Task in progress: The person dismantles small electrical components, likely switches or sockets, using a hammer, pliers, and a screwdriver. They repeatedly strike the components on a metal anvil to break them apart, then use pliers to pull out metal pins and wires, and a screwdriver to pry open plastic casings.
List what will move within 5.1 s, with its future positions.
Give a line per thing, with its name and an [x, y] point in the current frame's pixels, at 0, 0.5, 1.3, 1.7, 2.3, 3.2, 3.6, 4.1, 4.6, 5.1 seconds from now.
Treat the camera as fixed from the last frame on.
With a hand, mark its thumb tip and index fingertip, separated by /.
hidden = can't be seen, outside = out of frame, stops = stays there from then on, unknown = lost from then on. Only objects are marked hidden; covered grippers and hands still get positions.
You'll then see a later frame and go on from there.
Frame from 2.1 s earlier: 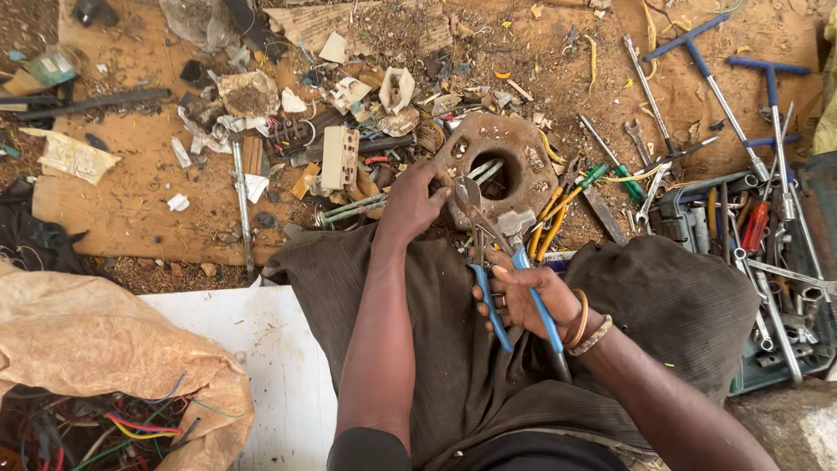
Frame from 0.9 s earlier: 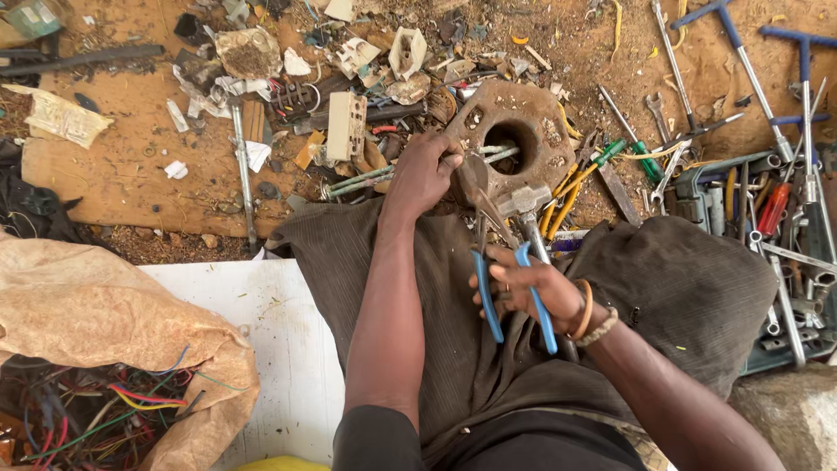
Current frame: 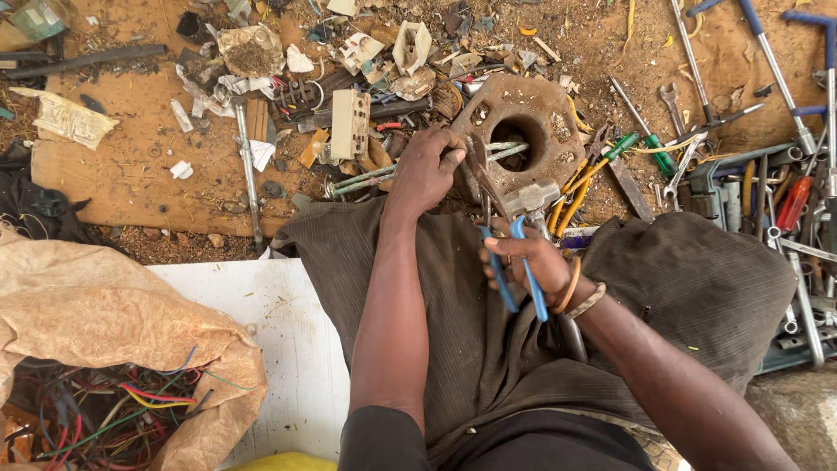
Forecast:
blue-handled pliers: [501, 229] [605, 206] [640, 151] stops
short U-shaped metal tube: [502, 150] [498, 150] [510, 112] [610, 154] [607, 146] [553, 150] [571, 150] [584, 147] [598, 144] [586, 158]
left hand: [463, 154]/[458, 150] [455, 135]/[456, 102] [470, 140]/[471, 129] [586, 179]/[568, 163] [566, 159]/[565, 146] [548, 141]/[536, 137] [579, 139]/[559, 134] [615, 129]/[594, 132] [600, 156]/[573, 141] [595, 167]/[580, 157]
right hand: [492, 241]/[481, 231] [592, 225]/[586, 209] [597, 164]/[585, 151] [570, 164]/[558, 163] [572, 154]/[559, 151] [559, 158]/[547, 154] [573, 155]/[570, 168] [595, 147]/[581, 167] [623, 147]/[600, 138] [599, 146]/[584, 145]

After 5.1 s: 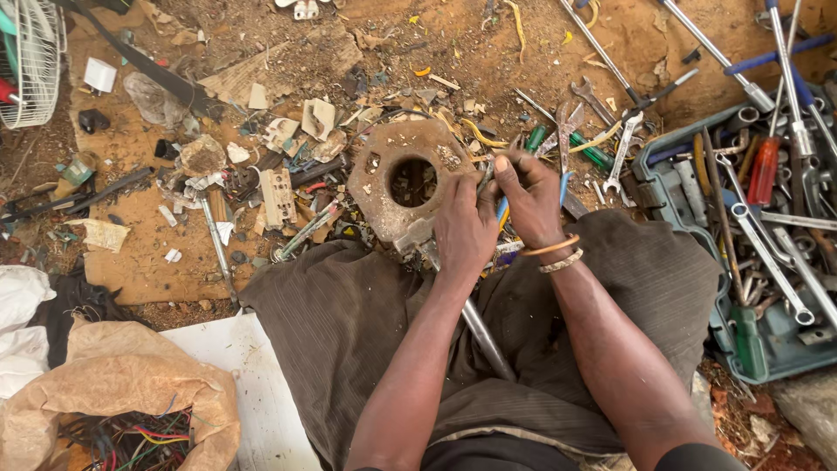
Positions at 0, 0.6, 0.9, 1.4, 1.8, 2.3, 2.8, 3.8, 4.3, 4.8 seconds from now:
short U-shaped metal tube: [487, 177] [486, 171] [450, 164] [300, 191] [197, 210] [209, 254] stops
long greenish U-shaped metal tube: [305, 232] [305, 232] [305, 232] [305, 232] [305, 232] [305, 232] [209, 207] [326, 164] [348, 248] [341, 87]
cream ceramic fuse holder: [277, 198] [277, 198] [277, 198] [277, 198] [277, 198] [277, 198] [164, 228] [269, 201] [249, 219] [321, 190]
left hand: [493, 184]/[481, 177] [493, 182]/[482, 176] [450, 187]/[429, 181] [329, 212]/[317, 200] [220, 231]/[193, 218] [267, 206]/[238, 182] [137, 241]/[147, 221] [242, 201]/[246, 181] [232, 226]/[235, 201] [286, 184]/[297, 164]
right hand: [499, 162]/[492, 162] [505, 160]/[496, 163] [528, 149]/[516, 148] [520, 152]/[511, 154] [521, 160]/[515, 161] [526, 162]/[523, 162] [522, 162]/[521, 163] [337, 205]/[344, 204] [372, 259]/[372, 280] [377, 110]/[364, 118]

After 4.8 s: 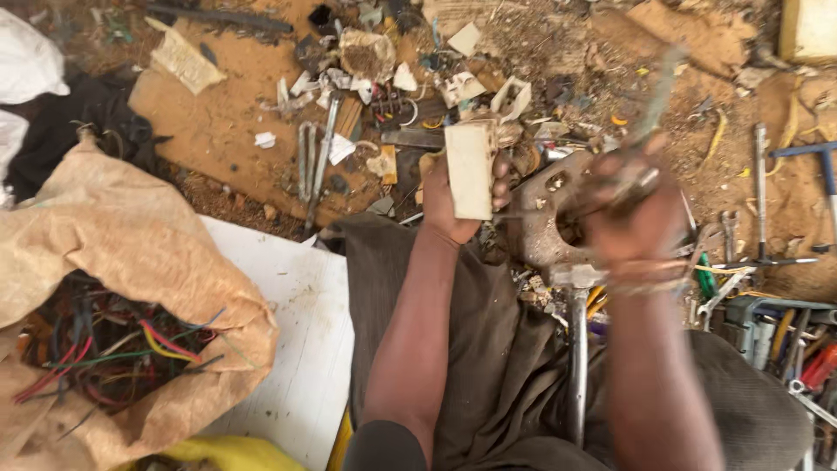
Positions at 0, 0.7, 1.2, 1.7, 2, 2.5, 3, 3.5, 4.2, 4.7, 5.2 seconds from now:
long greenish U-shaped metal tube: [650, 118] [417, 111] stops
cream ceramic fuse holder: [469, 170] [379, 151] [543, 174] [520, 173] [538, 176] [554, 195] [508, 205] [520, 212] [502, 216] [500, 219] [528, 240]
steel hammer: [578, 334] [578, 334] [582, 345] [608, 349] [601, 333] [598, 317] [587, 327] [587, 323] [666, 216] stops
green-handled screwdriver with yellow shaft: [668, 246] [668, 246] [668, 246] [668, 246] [668, 246] [668, 246] [668, 246] [668, 246] [668, 246] [668, 246] [709, 235]
left hand: [448, 145]/[479, 137] [364, 136]/[384, 106] [519, 153]/[529, 139] [518, 159]/[526, 149] [535, 203]/[550, 158] [547, 215]/[550, 163] [519, 194]/[518, 186] [522, 240]/[529, 188] [508, 245]/[511, 201] [508, 246]/[518, 203] [527, 263]/[542, 225]
right hand: [637, 152]/[621, 151] [520, 191]/[525, 168] [554, 323]/[577, 314] [569, 318]/[572, 313] [591, 323]/[608, 306] [582, 327]/[592, 311] [589, 282]/[581, 286] [550, 319]/[548, 317] [691, 240]/[685, 238] [689, 250]/[700, 248] [691, 226]/[696, 225]

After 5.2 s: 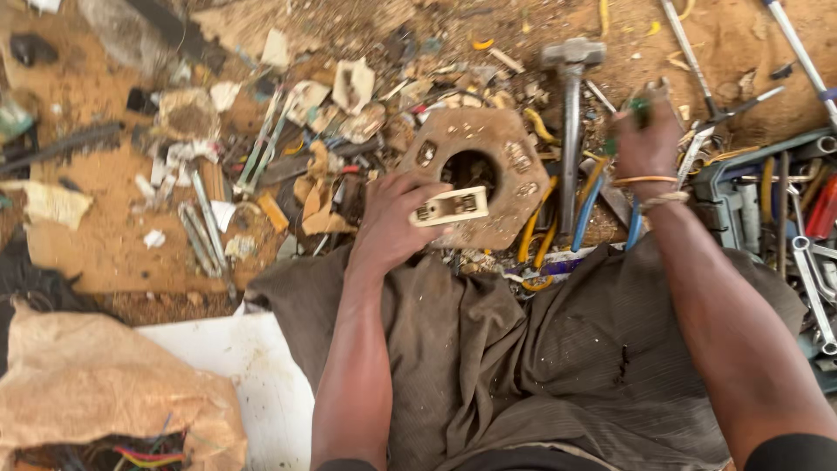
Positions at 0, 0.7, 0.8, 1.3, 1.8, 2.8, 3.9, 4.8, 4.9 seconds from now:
cream ceramic fuse holder: [449, 205] [496, 220] [498, 220] [505, 217] [505, 218] [518, 222] [510, 216] [495, 214] [494, 214]
green-handled screwdriver with yellow shaft: [630, 118] [584, 259] [573, 260] [544, 255] [551, 254] [578, 236] [561, 220] [528, 244] [513, 253]
left hand: [448, 234]/[446, 190] [501, 243]/[521, 197] [501, 241]/[525, 204] [509, 239]/[527, 211] [518, 244]/[530, 213] [513, 241]/[523, 201] [487, 227]/[523, 192] [504, 239]/[520, 197] [500, 239]/[516, 195]
right hand: [623, 108]/[629, 103] [662, 259]/[691, 238] [652, 260]/[681, 237] [634, 245]/[643, 243] [647, 246]/[648, 247] [622, 255]/[635, 237] [607, 228]/[638, 218] [593, 232]/[613, 221] [563, 239]/[579, 210]

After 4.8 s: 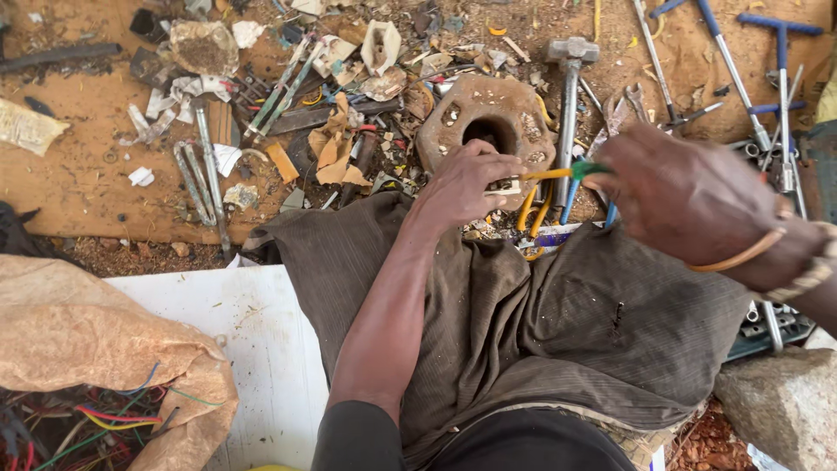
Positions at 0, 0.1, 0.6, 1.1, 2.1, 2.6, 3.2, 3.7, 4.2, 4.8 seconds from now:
green-handled screwdriver with yellow shaft: [577, 170] [574, 166] [587, 160] [581, 168] [589, 179] [586, 171] [631, 217] [620, 212] [617, 207] [613, 213]
left hand: [506, 209]/[524, 170] [502, 208]/[521, 167] [498, 209]/[514, 168] [500, 209]/[513, 171] [493, 190]/[511, 174] [496, 190]/[506, 183] [492, 184]/[506, 171] [496, 183]/[505, 175] [486, 185]/[507, 172] [502, 181]/[506, 169]
right hand: [608, 182]/[621, 177] [589, 183]/[600, 162] [556, 153]/[576, 135] [544, 172]/[561, 150] [535, 181]/[545, 170] [541, 180]/[541, 171] [568, 206]/[583, 195] [560, 203]/[576, 194] [554, 197]/[571, 190] [553, 200]/[569, 193]

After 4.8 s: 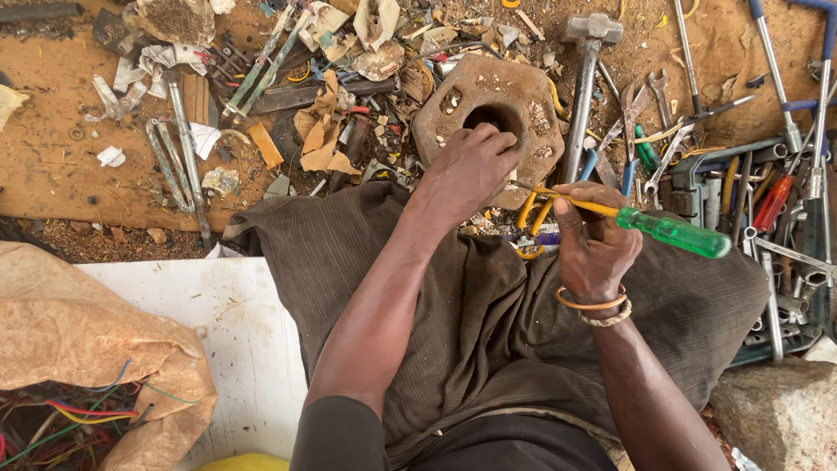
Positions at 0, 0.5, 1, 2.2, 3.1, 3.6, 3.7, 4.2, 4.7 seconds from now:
green-handled screwdriver with yellow shaft: [623, 217] [623, 210] [607, 188] [568, 183] [525, 177] [571, 159] [569, 163] [572, 163] [579, 165]
left hand: [504, 172]/[509, 159] [501, 157]/[507, 151] [512, 181]/[523, 172] [488, 158]/[508, 142] [492, 151]/[504, 146] [497, 149]/[508, 146] stops
right hand: [558, 199]/[576, 192] [558, 192]/[574, 186] [542, 181]/[554, 176] [698, 200]/[637, 202] [616, 192]/[592, 222] [632, 142]/[614, 134] [607, 158]/[612, 136] [731, 123]/[662, 154] [694, 147]/[642, 185]

